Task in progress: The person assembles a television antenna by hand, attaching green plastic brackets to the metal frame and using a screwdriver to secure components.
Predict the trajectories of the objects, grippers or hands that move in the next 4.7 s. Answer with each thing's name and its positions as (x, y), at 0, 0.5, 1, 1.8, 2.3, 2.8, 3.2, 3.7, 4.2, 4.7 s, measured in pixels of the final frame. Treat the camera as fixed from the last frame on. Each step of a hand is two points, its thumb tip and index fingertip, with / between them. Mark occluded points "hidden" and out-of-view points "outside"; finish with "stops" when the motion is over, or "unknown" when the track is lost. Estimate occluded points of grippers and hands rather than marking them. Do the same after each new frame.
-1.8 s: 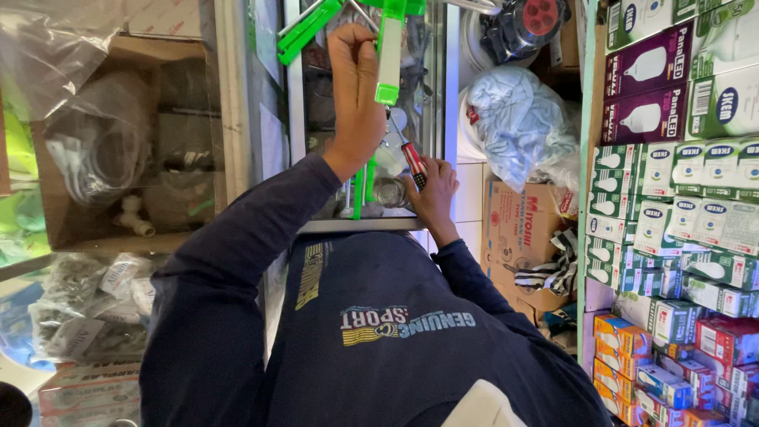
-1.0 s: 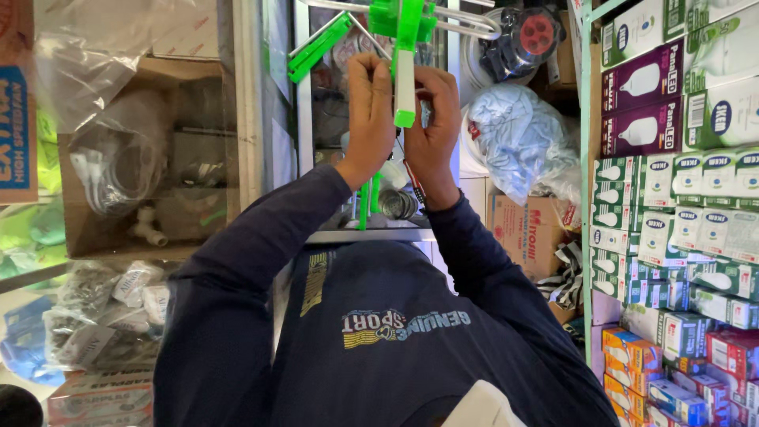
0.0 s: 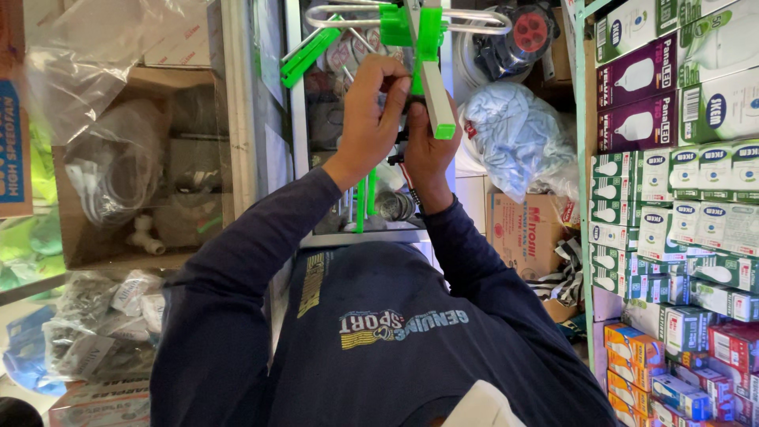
TV antenna with green brackets: (423, 30) (423, 33) (422, 34) (428, 38) (425, 40) (425, 40) (425, 41) (424, 42) (423, 43) (398, 39)
left hand: (405, 82)/(402, 76) (400, 82)/(401, 78) (404, 79)/(398, 83) (412, 93)/(411, 85) (410, 89)/(409, 79) (406, 84)/(405, 85) (411, 85)/(402, 88) (404, 81)/(401, 77) (399, 63)/(397, 67) (378, 67)/(379, 72)
right hand: (417, 102)/(421, 86) (418, 106)/(420, 94) (417, 107)/(419, 94) (425, 109)/(422, 106) (423, 112)/(427, 98) (422, 110)/(428, 95) (421, 112)/(424, 104) (420, 113)/(425, 99) (419, 110)/(422, 97) (386, 121)/(422, 72)

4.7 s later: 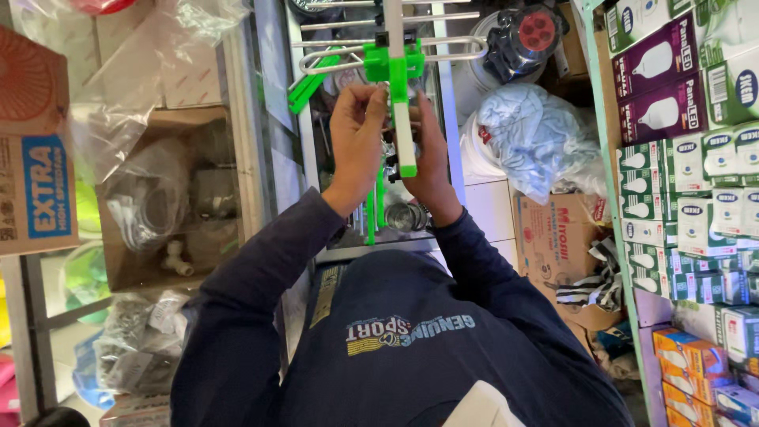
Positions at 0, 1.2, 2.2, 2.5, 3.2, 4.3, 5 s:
TV antenna with green brackets: (396, 65) (403, 71) (403, 73) (406, 72) (407, 66) (361, 65) (364, 56)
red stars-and-stripes screwdriver: (416, 189) (416, 189) (416, 189) (416, 189) (416, 189) (416, 189) (450, 147)
left hand: (379, 94)/(381, 97) (385, 102)/(388, 110) (392, 107)/(389, 110) (392, 118)/(394, 104) (402, 131)/(395, 97) (372, 109)/(350, 90) (372, 108)/(349, 87)
right hand: (393, 142)/(422, 93) (403, 137)/(420, 101) (405, 139)/(421, 100) (402, 137)/(408, 110) (408, 130)/(425, 94) (425, 168)/(433, 141) (451, 177)/(466, 156)

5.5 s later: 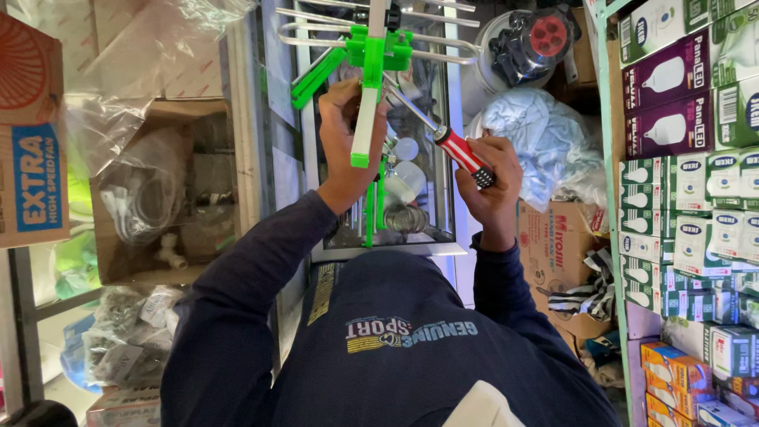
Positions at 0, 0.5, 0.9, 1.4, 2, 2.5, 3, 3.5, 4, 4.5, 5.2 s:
TV antenna with green brackets: (376, 53) (374, 52) (379, 55) (376, 53) (386, 53) (386, 56) (391, 57) stops
red stars-and-stripes screwdriver: (446, 139) (454, 132) (484, 100) (475, 109) (480, 103) (489, 98) (478, 100) (489, 95) (494, 97) (479, 97) (491, 99)
left hand: (383, 109)/(362, 86) (381, 106)/(361, 86) (388, 110)/(364, 88) (383, 108)/(363, 87) (395, 112)/(373, 83) (399, 111)/(379, 86) (408, 110)/(386, 85) stops
right hand: (463, 168)/(473, 142) (467, 164)/(479, 133) (533, 111)/(551, 81) (539, 119)/(546, 83) (546, 109)/(555, 66) (568, 82)/(568, 50) (532, 107)/(563, 73) (569, 95)/(571, 63) (573, 82)/(576, 44) (552, 95)/(577, 52) (561, 94)/(592, 53)

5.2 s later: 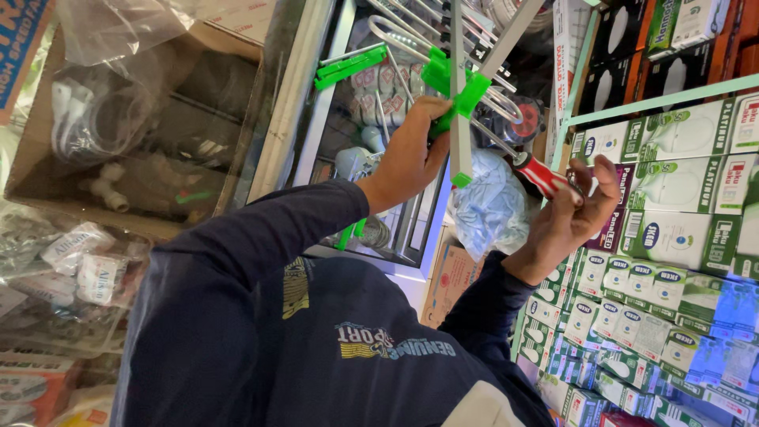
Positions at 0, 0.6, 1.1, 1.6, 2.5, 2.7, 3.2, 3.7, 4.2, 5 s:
TV antenna with green brackets: (463, 87) (476, 107) (484, 120) (482, 110) (438, 47) (446, 49) (445, 61) (446, 65) (451, 77) (487, 100)
red stars-and-stripes screwdriver: (527, 165) (533, 184) (536, 194) (534, 189) (514, 151) (541, 154) (538, 161) (525, 166) (508, 171) (526, 183)
left hand: (447, 135)/(447, 106) (462, 155)/(467, 125) (466, 166)/(474, 135) (461, 157)/(469, 129) (419, 89)/(408, 72) (422, 89)/(406, 73) (426, 97)/(413, 77) (425, 103)/(411, 85) (428, 118)/(418, 95) (463, 135)/(469, 122)
right hand: (567, 186)/(599, 167) (570, 202)/(578, 188) (579, 219)/(583, 200) (550, 222)/(572, 206) (542, 186)/(568, 171) (549, 193)/(584, 184) (536, 195)/(582, 185) (539, 195)/(569, 183) (519, 207)/(546, 191) (549, 211)/(555, 197)

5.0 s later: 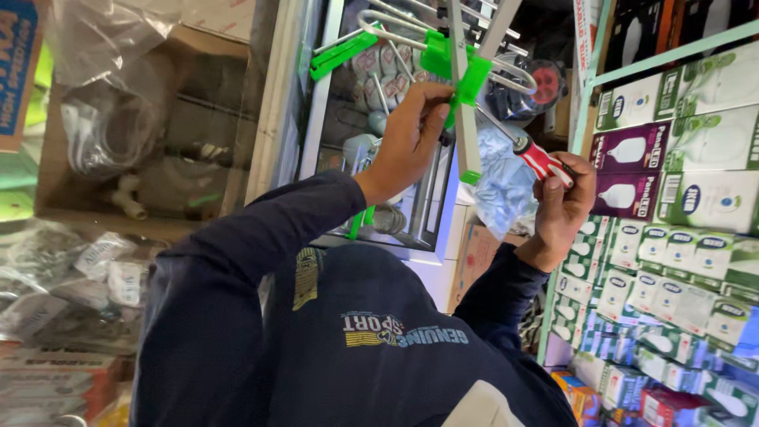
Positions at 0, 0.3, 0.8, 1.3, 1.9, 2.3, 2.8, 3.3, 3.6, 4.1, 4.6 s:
TV antenna with green brackets: (464, 71) (459, 75) (460, 75) (460, 74) (460, 74) (458, 75) (458, 77) (458, 78) (459, 80) (457, 78) (437, 65)
left hand: (445, 111)/(449, 96) (443, 107)/(445, 97) (444, 107)/(445, 100) (445, 106)/(447, 97) (446, 104)/(448, 95) (445, 107)/(445, 98) (444, 109)/(446, 98) (442, 110)/(445, 101) (443, 112)/(445, 103) (439, 109)/(441, 100) (412, 94)/(410, 78)
right hand: (554, 176)/(562, 161) (557, 175)/(571, 158) (576, 170)/(582, 153) (580, 171)/(577, 154) (594, 171)/(586, 153) (577, 170)/(590, 153) (568, 176)/(594, 167) (592, 168)/(593, 155) (586, 177)/(601, 161) (583, 186)/(579, 168) (547, 182)/(581, 167)

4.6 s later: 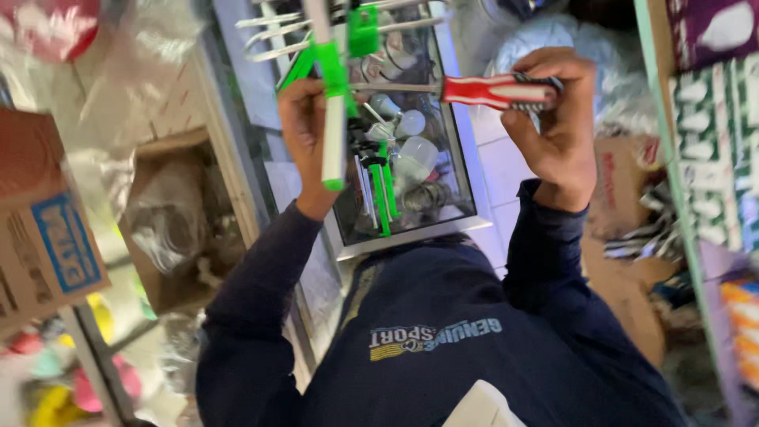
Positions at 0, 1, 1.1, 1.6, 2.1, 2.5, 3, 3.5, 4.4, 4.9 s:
TV antenna with green brackets: (334, 59) (341, 69) (336, 71) (338, 67) (340, 62) (372, 62) (386, 62) (390, 65) stops
red stars-and-stripes screwdriver: (458, 90) (462, 95) (461, 97) (460, 96) (460, 89) (486, 90) (508, 89) (511, 92) stops
left hand: (327, 101)/(319, 87) (328, 103)/(324, 95) (328, 105)/(323, 96) (329, 104)/(325, 95) (335, 104)/(333, 96) (366, 98)/(364, 88) (380, 92)/(384, 86) (389, 91)/(390, 90) (389, 107)/(385, 92) (395, 105)/(386, 92)
right hand: (505, 110)/(535, 74) (519, 110)/(531, 78) (516, 119)/(538, 84) (523, 99)/(525, 71) (510, 97)/(535, 65) (539, 104)/(562, 72) (562, 101)/(582, 83) (566, 100)/(583, 84) (574, 92)/(585, 76) (576, 92)/(584, 76)

